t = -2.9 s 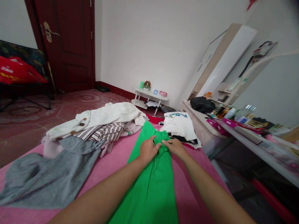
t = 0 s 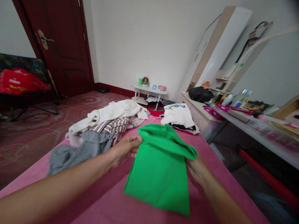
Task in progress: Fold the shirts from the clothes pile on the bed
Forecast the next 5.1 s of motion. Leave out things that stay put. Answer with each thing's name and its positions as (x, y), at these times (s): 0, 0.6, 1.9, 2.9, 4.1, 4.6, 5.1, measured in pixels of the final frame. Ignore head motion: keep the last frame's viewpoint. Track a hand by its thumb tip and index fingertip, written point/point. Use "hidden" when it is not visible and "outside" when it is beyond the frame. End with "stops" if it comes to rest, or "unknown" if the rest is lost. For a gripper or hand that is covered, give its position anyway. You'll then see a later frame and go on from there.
green buttoned shirt: (161, 168) (159, 166) (153, 167) (156, 166) (157, 150) (158, 149) (163, 141)
left hand: (145, 146)/(143, 150) (138, 192)/(142, 188) (151, 129)/(150, 132) (144, 134)/(145, 128) (133, 154)/(137, 158) (146, 151)/(144, 149) (175, 186)/(179, 165)
right hand: (175, 149)/(171, 147) (174, 178)/(170, 165) (159, 148)/(155, 146) (175, 141)/(176, 140) (187, 161)/(182, 161) (170, 151)/(172, 152) (159, 141)/(161, 135)

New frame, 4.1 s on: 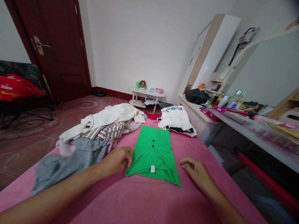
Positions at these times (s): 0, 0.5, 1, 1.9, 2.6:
green buttoned shirt: (154, 156) (155, 155) (160, 145) (177, 117) (176, 119)
left hand: (129, 161)/(133, 165) (142, 157)/(140, 155) (172, 195)/(176, 171) (152, 159)/(158, 159) (154, 158)/(158, 160)
right hand: (184, 167)/(180, 166) (167, 156)/(169, 157) (156, 145)/(157, 139) (178, 113)/(183, 113) (161, 139)/(164, 134)

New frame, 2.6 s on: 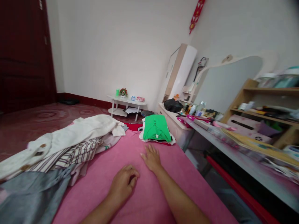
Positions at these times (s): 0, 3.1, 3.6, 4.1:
right hand: (142, 152)/(145, 145) (145, 170)/(149, 160) (144, 167)/(148, 160) (142, 167)/(143, 161)

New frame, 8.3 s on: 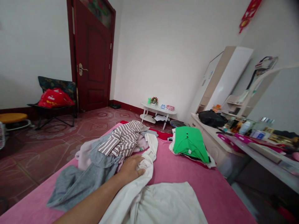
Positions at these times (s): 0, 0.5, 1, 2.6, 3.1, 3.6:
white long-sleeved shirt: (152, 199) (142, 205) (140, 200) (167, 208) (191, 213) (177, 206)
left hand: (143, 171)/(145, 160) (143, 182)/(147, 183) (142, 176)/(147, 177) outside/(143, 202) outside/(153, 220) (131, 155)/(138, 146)

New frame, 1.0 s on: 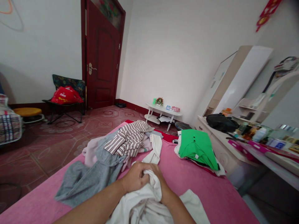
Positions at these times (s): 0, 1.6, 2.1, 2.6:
white long-sleeved shirt: (145, 202) (172, 215) outside (186, 216)
left hand: (147, 178)/(153, 180) outside/(148, 205) outside (137, 156)/(145, 147)
right hand: (143, 178)/(142, 170) (197, 204)/(200, 191) (236, 200)/(232, 191) unknown

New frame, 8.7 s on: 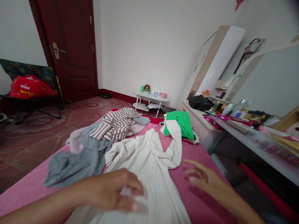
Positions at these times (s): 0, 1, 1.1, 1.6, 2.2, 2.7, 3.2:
white long-sleeved shirt: (145, 174) (156, 174) (155, 175) (145, 177) (139, 172) (144, 184) (150, 205)
right hand: (194, 180)/(187, 166) (202, 170)/(197, 161) (174, 163)/(171, 156) (161, 158)/(159, 157) (168, 149)/(172, 142) (184, 159)/(184, 155) (203, 201)/(203, 202)

